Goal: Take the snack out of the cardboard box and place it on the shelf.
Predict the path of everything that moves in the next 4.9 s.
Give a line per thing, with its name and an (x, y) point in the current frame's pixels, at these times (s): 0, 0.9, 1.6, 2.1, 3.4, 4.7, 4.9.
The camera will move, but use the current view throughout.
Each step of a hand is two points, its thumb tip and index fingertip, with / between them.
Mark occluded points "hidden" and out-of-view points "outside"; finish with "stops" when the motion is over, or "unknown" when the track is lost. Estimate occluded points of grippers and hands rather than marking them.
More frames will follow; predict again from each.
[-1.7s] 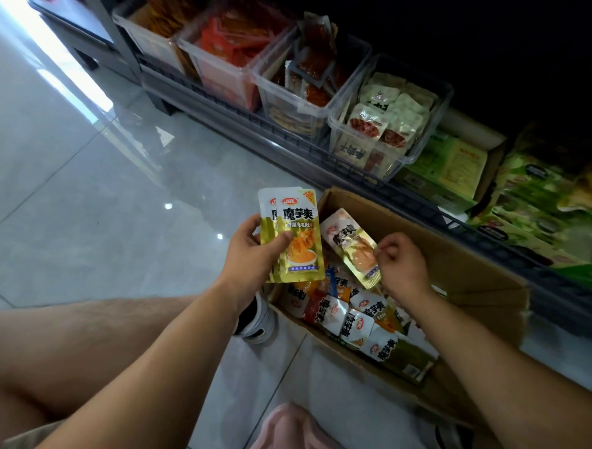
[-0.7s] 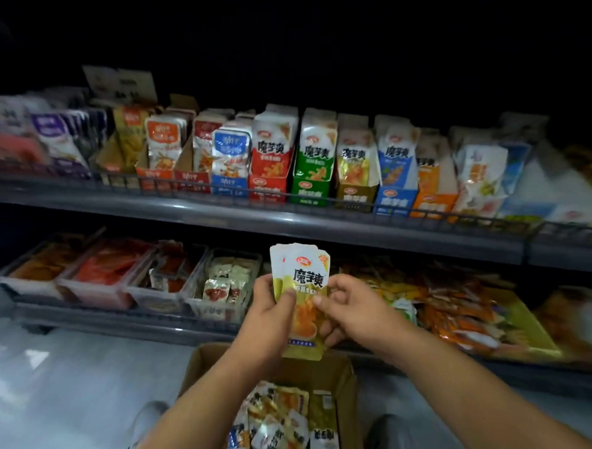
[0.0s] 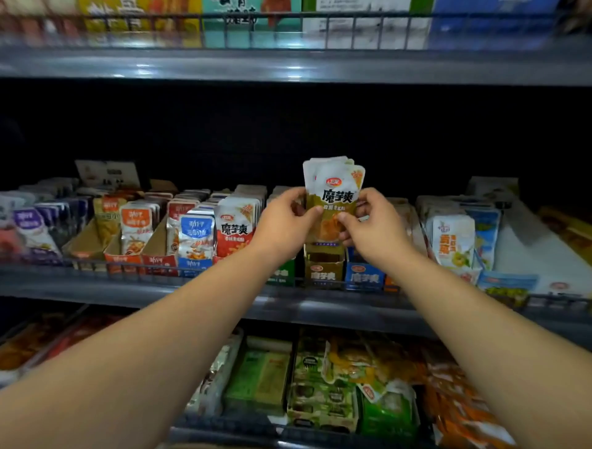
stack of yellow snack packets: (333, 199) (321, 221) (324, 234) (322, 231) (321, 229) hidden hidden
left hand: (321, 203)/(312, 189) (314, 229)/(309, 205) (316, 251)/(302, 227) (317, 255)/(299, 231) (318, 253)/(298, 230) outside outside
right hand: (339, 212)/(346, 202) (331, 228)/(333, 213) (323, 256)/(336, 221) (316, 247)/(328, 220) (323, 240)/(333, 194) outside outside

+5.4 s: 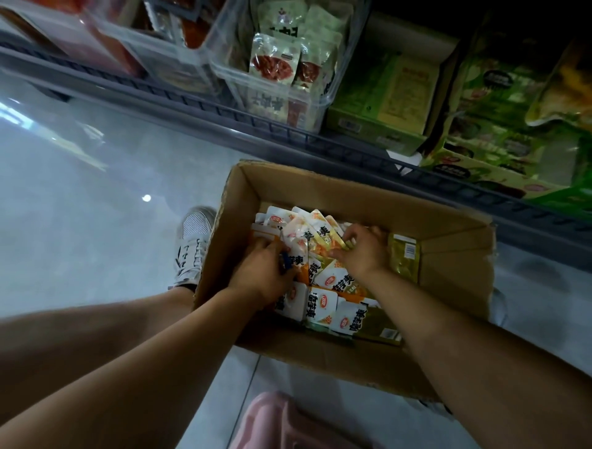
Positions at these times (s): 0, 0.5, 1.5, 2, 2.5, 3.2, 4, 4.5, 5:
stack of yellow snack packets: (331, 235) (347, 227) (216, 241) (261, 244) (239, 234) (252, 236) (240, 236) (246, 234) (245, 239)
left hand: (296, 267)/(287, 245) (307, 255)/(291, 240) (215, 243)/(219, 231) (272, 266)/(265, 245) (242, 249)/(238, 231) (254, 247)/(250, 231) (249, 245)/(240, 228) (254, 242)/(245, 225) (256, 246)/(247, 228)
right hand: (328, 251)/(341, 241) (368, 232)/(369, 234) (328, 228)/(324, 232) (281, 254)/(288, 243) (345, 244)/(353, 229) (368, 225)/(361, 224) (332, 252)/(329, 245) (338, 243)/(336, 244) (377, 216)/(364, 213)

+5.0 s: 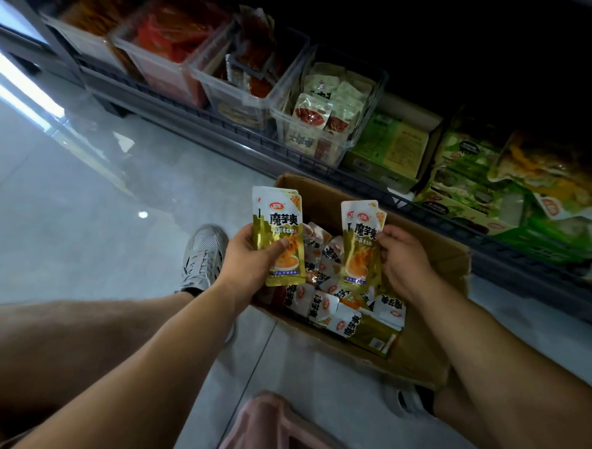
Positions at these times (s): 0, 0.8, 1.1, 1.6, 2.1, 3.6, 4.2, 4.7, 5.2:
stack of yellow snack packets: (279, 236) (367, 200) (491, 145) outside outside outside outside outside hidden
left hand: (287, 242)/(279, 229) (373, 208)/(368, 189) (532, 135)/(542, 103) unknown
right hand: (378, 234)/(368, 231) (386, 204)/(379, 182) (574, 138)/(562, 90) unknown

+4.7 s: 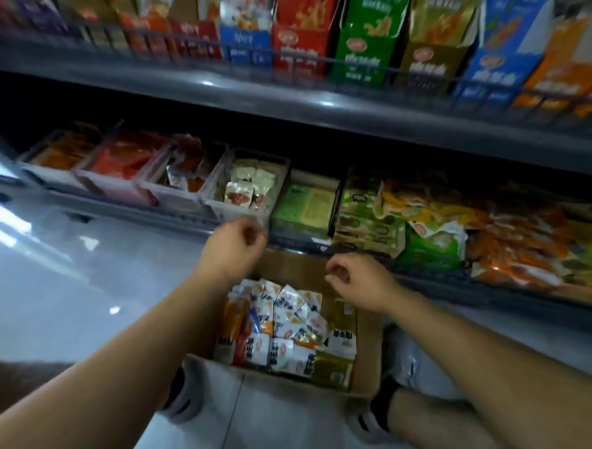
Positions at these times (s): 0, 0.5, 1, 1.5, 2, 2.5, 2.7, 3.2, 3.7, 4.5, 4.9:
stack of yellow snack packets: hidden hidden hidden (324, 311) (275, 301) (243, 302) (241, 302) (244, 303) (247, 303) (257, 299) (248, 303)
left hand: (265, 235)/(265, 236) (254, 313)/(254, 313) (261, 318)/(260, 309) (262, 309)/(260, 304) (254, 304)/(249, 296) (242, 312)/(242, 303) (242, 310)/(241, 304) (246, 314)/(248, 305) (251, 314)/(255, 304) (258, 314)/(261, 295) (247, 315)/(251, 300)
right hand: (325, 276)/(324, 271) (319, 323)/(322, 317) (319, 323)/(334, 310) (321, 303)/(322, 300) (293, 313)/(295, 301) (310, 347)/(307, 340) (320, 366)/(319, 362) (319, 319)/(323, 325) (312, 302)/(317, 316) (292, 294)/(289, 293) (325, 321)/(334, 317)

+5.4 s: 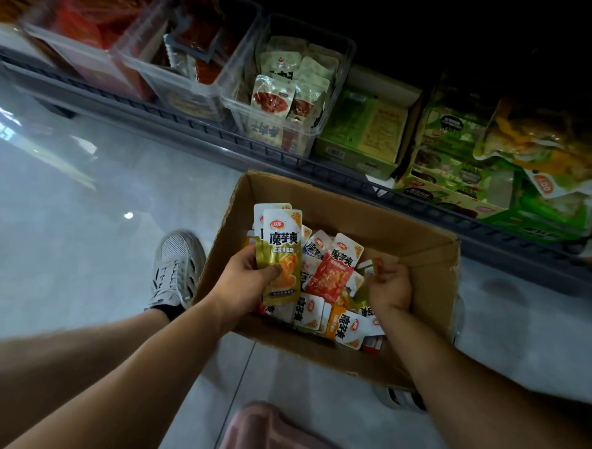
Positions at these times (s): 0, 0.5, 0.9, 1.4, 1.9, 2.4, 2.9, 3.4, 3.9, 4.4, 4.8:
stack of yellow snack packets: (279, 255) (283, 254) (282, 279) (284, 265) (236, 252) (240, 253) (262, 264) (323, 230) hidden hidden hidden
left hand: (280, 268)/(284, 251) (286, 270)/(290, 250) (289, 298)/(296, 272) (293, 283)/(294, 258) (243, 268)/(239, 245) (247, 266)/(243, 244) (269, 279)/(269, 255) (330, 244)/(322, 199) unknown
right hand: (366, 276)/(379, 270) (379, 235)/(375, 233) (346, 287)/(367, 251) (302, 250)/(315, 253) (350, 298)/(347, 288) (345, 283)/(344, 286) (328, 256)/(322, 252) (340, 227)/(345, 196) outside unknown

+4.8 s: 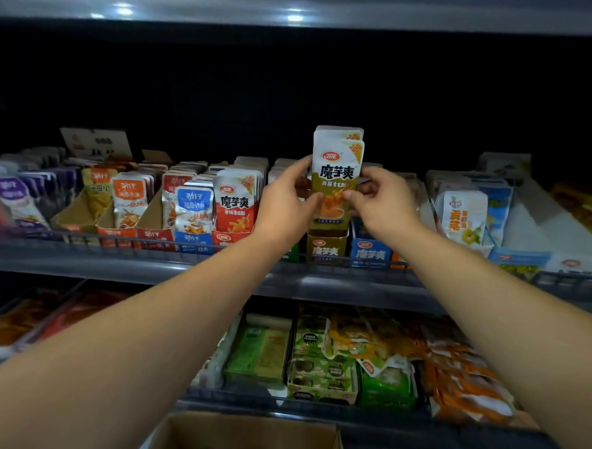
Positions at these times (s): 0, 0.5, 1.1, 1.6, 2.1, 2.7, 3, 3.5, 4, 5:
stack of yellow snack packets: (335, 180) (329, 207) (327, 207) (322, 213) hidden hidden hidden hidden hidden hidden
left hand: (319, 194)/(312, 155) (318, 222)/(302, 195) (317, 225)/(302, 208) (226, 313)/(222, 307) outside outside outside outside outside outside
right hand: (344, 191)/(346, 173) (332, 224)/(342, 200) (329, 225)/(350, 199) (280, 354)/(282, 346) outside outside (260, 446)/outside outside outside outside

